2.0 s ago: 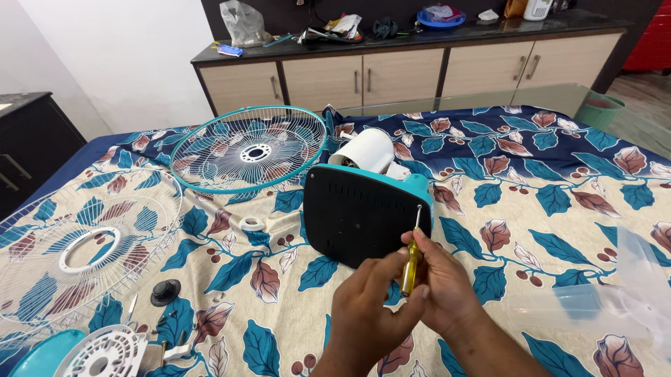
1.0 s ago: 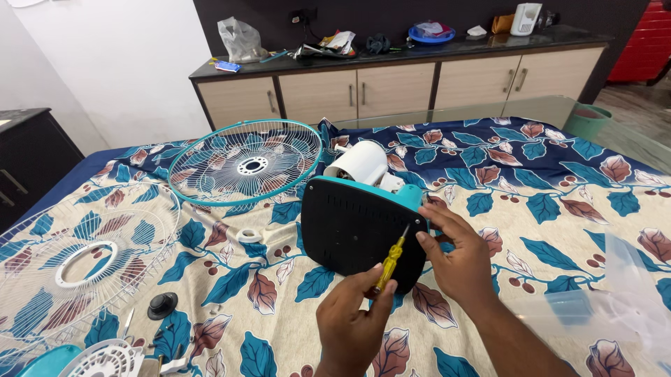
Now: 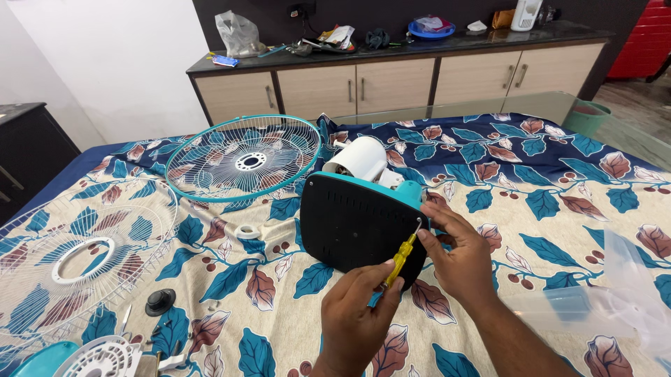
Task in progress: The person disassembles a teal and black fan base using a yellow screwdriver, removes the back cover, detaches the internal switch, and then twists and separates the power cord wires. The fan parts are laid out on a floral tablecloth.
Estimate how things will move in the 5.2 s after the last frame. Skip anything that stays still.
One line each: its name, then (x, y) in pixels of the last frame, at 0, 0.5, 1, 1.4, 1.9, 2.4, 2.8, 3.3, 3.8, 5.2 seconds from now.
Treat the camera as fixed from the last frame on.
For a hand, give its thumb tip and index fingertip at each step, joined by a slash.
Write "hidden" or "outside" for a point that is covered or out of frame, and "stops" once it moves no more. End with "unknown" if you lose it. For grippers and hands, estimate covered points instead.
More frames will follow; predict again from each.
left hand: (401, 283)/(390, 266) (395, 282)/(388, 266) (391, 280)/(384, 264) (383, 275)/(380, 259) (392, 269)/(375, 265) (362, 250)/(370, 288) (371, 272)/(381, 307) (411, 279)/(394, 270) (390, 265)/(407, 276) (369, 263)/(383, 259)
right hand: (419, 232)/(421, 209) (420, 233)/(423, 209) (421, 234)/(423, 209) (421, 234)/(424, 209) (423, 236)/(426, 213) (423, 237)/(425, 212) (417, 234)/(421, 224) (420, 230)/(422, 222) (416, 236)/(433, 219) (420, 229)/(431, 222)

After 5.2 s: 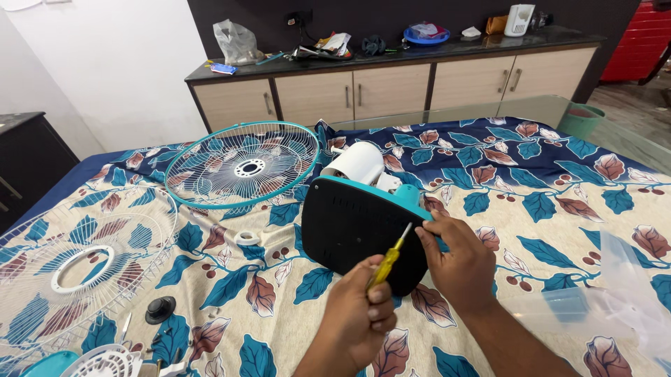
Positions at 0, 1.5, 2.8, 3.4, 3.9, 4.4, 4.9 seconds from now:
yellow screwdriver: (390, 259) (298, 271) (330, 295) (329, 293) (334, 299) (340, 301) (395, 282)
small metal screw: (421, 225) (417, 222) (344, 299) (345, 303) hidden hidden hidden
left hand: (368, 265)/(382, 261) (288, 278)/(294, 274) (346, 310)/(343, 289) (342, 305)/(339, 303) (204, 308)/(200, 308) (209, 292)/(208, 285) (311, 246)/(288, 236)
right hand: (418, 230)/(428, 224) (409, 224)/(424, 216) (350, 300)/(347, 296) (349, 308)/(348, 295) (334, 343)/(335, 324) (350, 307)/(340, 281) (391, 290)/(380, 292)

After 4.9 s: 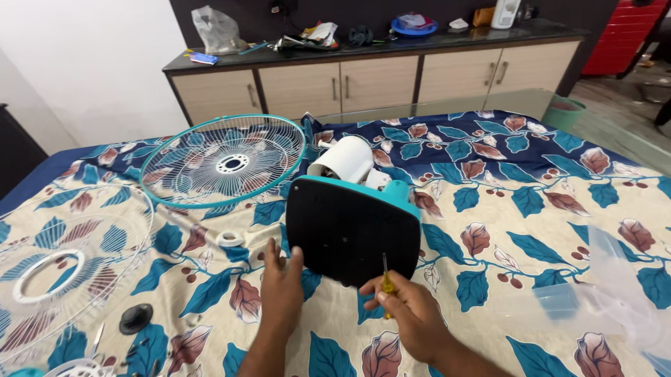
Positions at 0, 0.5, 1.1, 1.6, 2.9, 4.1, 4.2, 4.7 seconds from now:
yellow screwdriver: (387, 286) (415, 277) (408, 269) (367, 268) (367, 258) stops
teal fan body with white motor: (370, 190) (374, 189) (396, 186) stops
black base cover: (352, 232) (372, 238) (422, 233) stops
left hand: (298, 249)/(273, 238) (327, 267)/(304, 241) (355, 300)/(348, 285) (335, 257)/(334, 237) (351, 228)/(356, 197) (378, 293)/(342, 201) (374, 290)/(342, 201) (376, 295)/(346, 200)
right hand: (383, 295)/(371, 297) (406, 280)/(395, 284) (392, 280)/(397, 270) (369, 269)/(352, 267) (364, 250)/(363, 264) (374, 236)/(350, 252) (378, 247)/(349, 251) (364, 246)/(365, 257)

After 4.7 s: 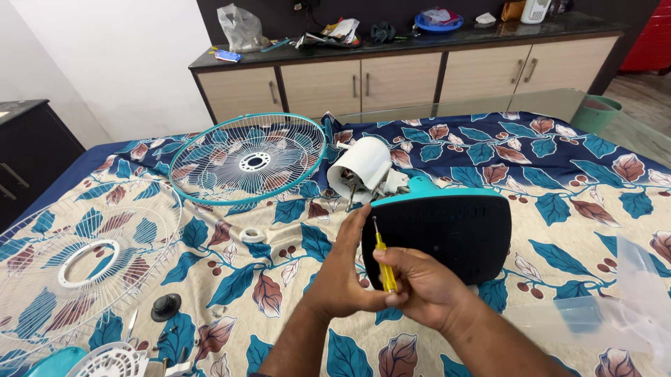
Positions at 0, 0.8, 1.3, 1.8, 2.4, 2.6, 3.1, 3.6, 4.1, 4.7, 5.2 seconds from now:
right hand: (382, 249)/(382, 259) (382, 253)/(383, 259) (383, 248)/(378, 256) (401, 246)/(376, 250) (385, 245)/(383, 255) (395, 244)/(375, 255) (388, 250)/(383, 257) (387, 248)/(378, 251) (387, 243)/(381, 252) (389, 244)/(390, 255) (401, 245)/(376, 249)

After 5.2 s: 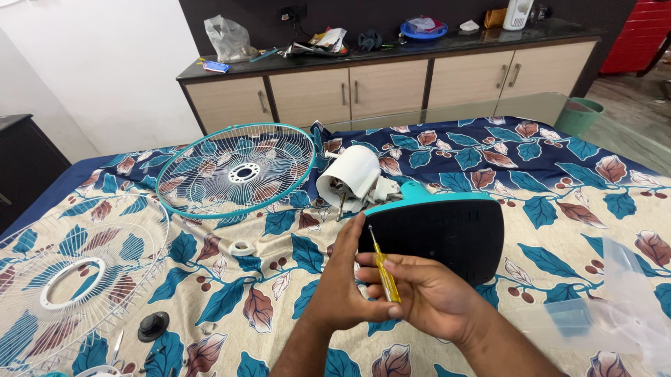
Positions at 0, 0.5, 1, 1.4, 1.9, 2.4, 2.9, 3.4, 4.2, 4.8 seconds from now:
yellow screwdriver: (383, 266) (382, 266) (385, 265) (422, 259) (421, 296) (414, 299) (414, 300) (417, 299) (346, 350) (232, 325)
left hand: (396, 310)/(360, 215) (401, 314)/(358, 217) (408, 319)/(358, 215) (399, 294)/(368, 212) (382, 225)/(378, 219) (382, 217)/(373, 221) (379, 213)/(367, 219) (348, 218)/(346, 229) (186, 336)/(185, 328) (205, 349)/(177, 313)
right hand: (391, 256)/(367, 261) (389, 249)/(371, 262) (387, 257)/(378, 262) (417, 268)/(409, 265) (413, 294)/(410, 286) (409, 298)/(407, 291) (409, 300)/(408, 292) (409, 300)/(407, 291) (328, 372)/(328, 352) (225, 331)/(208, 318)

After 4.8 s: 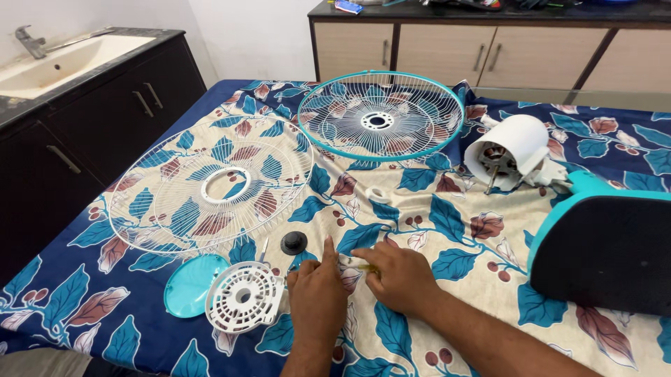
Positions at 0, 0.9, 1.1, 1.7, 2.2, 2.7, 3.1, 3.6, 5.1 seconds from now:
yellow screwdriver: (367, 268) (368, 272) (375, 270) (384, 287) stops
teal fan body with white motor: (583, 186) (583, 186) (583, 186) (583, 186) (596, 191) (583, 190) (584, 202) stops
black base cover: (624, 254) (624, 254) (624, 254) (624, 254) (641, 263) (590, 250) (601, 266) (641, 299) (355, 232)
left hand: (344, 282)/(328, 241) (334, 277)/(327, 245) (328, 278)/(327, 248) (356, 271)/(351, 251) (554, 270)/(538, 255) (532, 266)/(494, 245) (551, 268)/(516, 250) (536, 287)/(536, 255) (317, 240)/(317, 222)
right hand: (370, 273)/(356, 255) (375, 279)/(360, 260) (389, 286)/(375, 259) (527, 304)/(532, 287) outside (612, 294)/outside (620, 301)/outside outside (425, 278)/(439, 250)

